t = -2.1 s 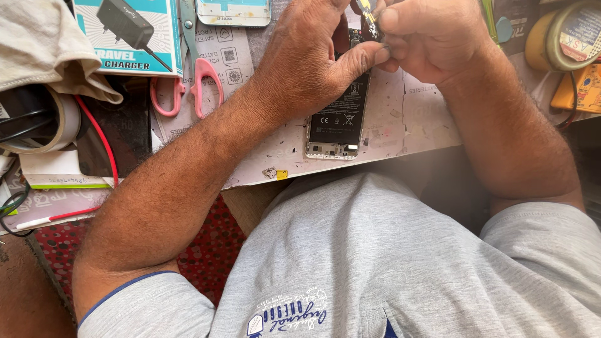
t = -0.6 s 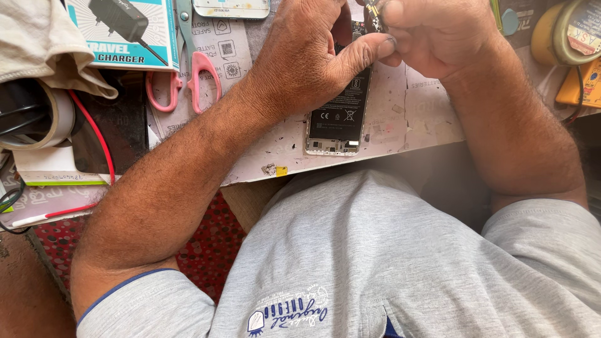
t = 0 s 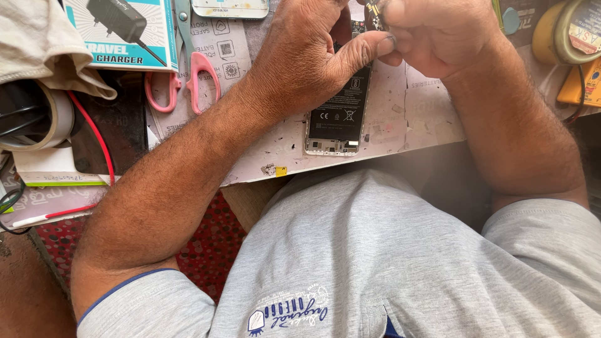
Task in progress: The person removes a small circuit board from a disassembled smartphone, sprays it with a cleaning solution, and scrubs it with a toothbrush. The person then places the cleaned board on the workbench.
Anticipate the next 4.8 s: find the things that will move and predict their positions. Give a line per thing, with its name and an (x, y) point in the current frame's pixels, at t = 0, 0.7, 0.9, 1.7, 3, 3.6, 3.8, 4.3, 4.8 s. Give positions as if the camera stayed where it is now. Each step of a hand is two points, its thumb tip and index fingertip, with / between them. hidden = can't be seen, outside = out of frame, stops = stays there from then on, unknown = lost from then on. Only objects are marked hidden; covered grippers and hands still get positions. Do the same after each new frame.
left hand: (383, 52)/(371, 12) (383, 60)/(369, 4) (381, 57)/(367, 4) (385, 58)/(370, 8) (385, 58)/(371, 7) (380, 57)/(366, 4) (376, 57)/(363, 7) (385, 65)/(372, 4) unknown
right hand: (398, 10)/(398, 26) (394, 12)/(395, 27) (392, 12)/(392, 27) (393, 13)/(390, 27) (394, 17)/(390, 29) (389, 21)/(381, 32) (388, 20)/(378, 31) (389, 21)/(375, 28) (389, 23)/(387, 38)

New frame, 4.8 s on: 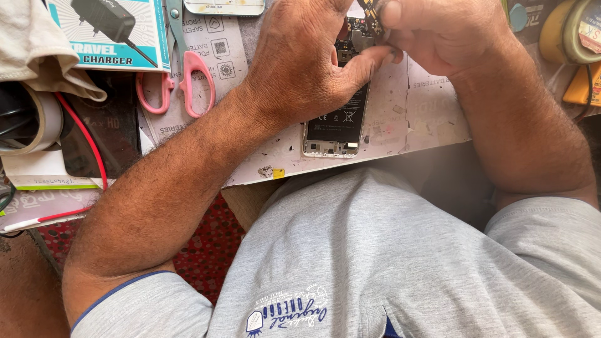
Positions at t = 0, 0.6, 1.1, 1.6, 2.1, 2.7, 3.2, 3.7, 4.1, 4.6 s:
small black circuit board: (371, 17) (370, 16) (368, 17) (366, 21) (367, 23) (365, 24) (366, 25) (362, 24) (360, 26) (360, 28)
right hand: (393, 14)/(391, 30) (395, 14)/(393, 26) (391, 13)/(386, 27) (395, 19)/(385, 31) (396, 24)/(384, 28) (396, 24)/(387, 32) (396, 27)/(389, 34) (394, 25)/(386, 32) (389, 26)/(385, 33) (387, 28)/(385, 35)

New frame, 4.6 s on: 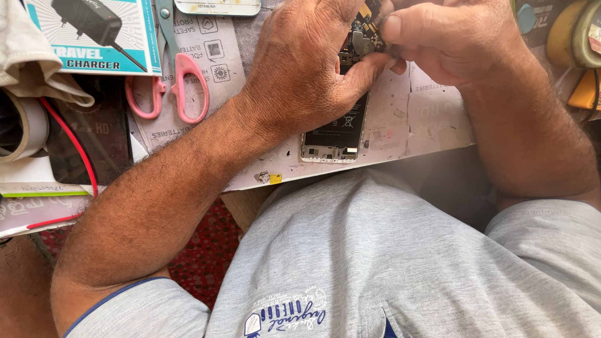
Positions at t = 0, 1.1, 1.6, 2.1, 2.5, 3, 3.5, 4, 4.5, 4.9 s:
left hand: (382, 62)/(375, 4) (381, 62)/(372, 11) (381, 63)/(370, 14) (381, 62)/(370, 19) (379, 61)/(368, 18) (378, 63)/(369, 19) (378, 63)/(367, 12) (380, 64)/(368, 23) (378, 65)/(369, 22) (376, 66)/outside
right hand: (398, 27)/(395, 33) (395, 30)/(394, 41) (395, 30)/(390, 36) (393, 29)/(388, 37) (391, 30)/(387, 39) (391, 31)/(381, 29) (391, 37)/(389, 30) (391, 35)/(387, 30) (394, 38)/(388, 27) (403, 26)/(397, 25)

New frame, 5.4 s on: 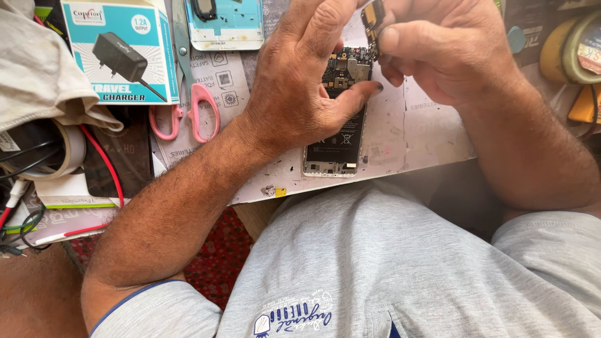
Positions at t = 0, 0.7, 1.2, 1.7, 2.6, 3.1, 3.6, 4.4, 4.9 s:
small black circuit board: (372, 26) (373, 35) (352, 1) (361, 12) (373, 29) (346, 27) (344, 17) (351, 21) (358, 20)
opened smartphone with black battery: (338, 113) (338, 113) (338, 113) (342, 102) (367, 84) stops
clear spray bottle: hidden hidden hidden hidden outside outside outside outside (497, 13)
left hand: (369, 87)/(356, 7) (369, 77)/(365, 6) (346, 26)/outside unknown
right hand: (394, 36)/(391, 40) (394, 45)/(384, 45) (364, 91)/(377, 35) (334, 170)/(334, 107) (380, 33)/(377, 32) outside outside outside (459, 32)/outside

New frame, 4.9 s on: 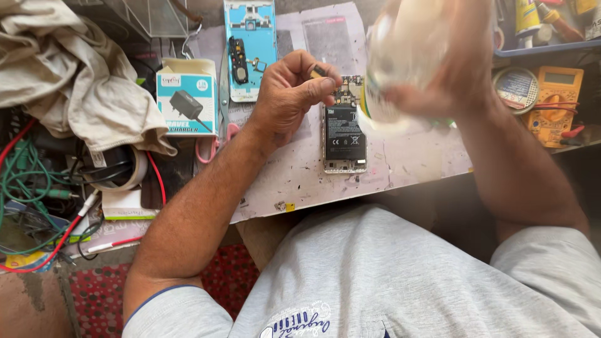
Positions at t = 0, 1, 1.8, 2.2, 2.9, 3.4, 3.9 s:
small black circuit board: (325, 77) (333, 89) (334, 93) (338, 89) (315, 77) (319, 77) (321, 79)
clear spray bottle: (404, 66) (379, 130) (382, 131) (382, 131) (373, 121) (371, 108) (375, 107)
left hand: (331, 83)/(322, 79) (324, 93)/(341, 65) (325, 97)/(344, 70) (335, 87)/(347, 68) (291, 47)/(332, 55) (281, 41)/(341, 52) (285, 45)/(341, 53)
right hand: (390, 80)/(430, 7) (372, 156)/(360, 88) (374, 160)/(364, 87) (372, 157)/(365, 83) (368, 151)/(352, 75) (363, 136)/(350, 60) (366, 133)/(353, 64)

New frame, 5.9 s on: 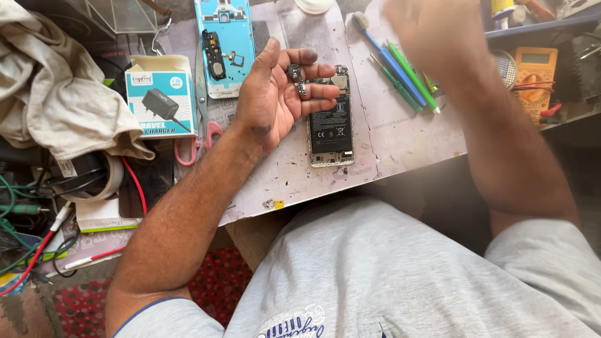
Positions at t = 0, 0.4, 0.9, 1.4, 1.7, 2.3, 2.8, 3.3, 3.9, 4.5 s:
small black circuit board: (298, 81) (299, 83) (298, 77) (306, 89) (307, 90) (308, 93) (305, 92) (305, 93) (304, 82) (303, 89)
blue toothbrush: (390, 62) (373, 34) (347, 78) (354, 71) (356, 69) (357, 74) (355, 71) (351, 75) (355, 64) (354, 71)
left hand: (269, 41)/(313, 56) (265, 42)/(316, 58) (263, 42)/(317, 58) (315, 102)/(325, 68) (313, 105)/(328, 68) (313, 105)/(328, 67) (314, 103)/(326, 66) (309, 99)/(322, 65) stops
right hand: (392, 16)/(403, 9) (380, 40)/(386, 40) (336, 78)/(317, 73) (347, 70)/(337, 73) (348, 67)/(343, 73) (339, 75)/(335, 76) (342, 72)/(335, 75) (344, 85)/(333, 80) (343, 71)/(331, 67) (340, 73)/(331, 70)

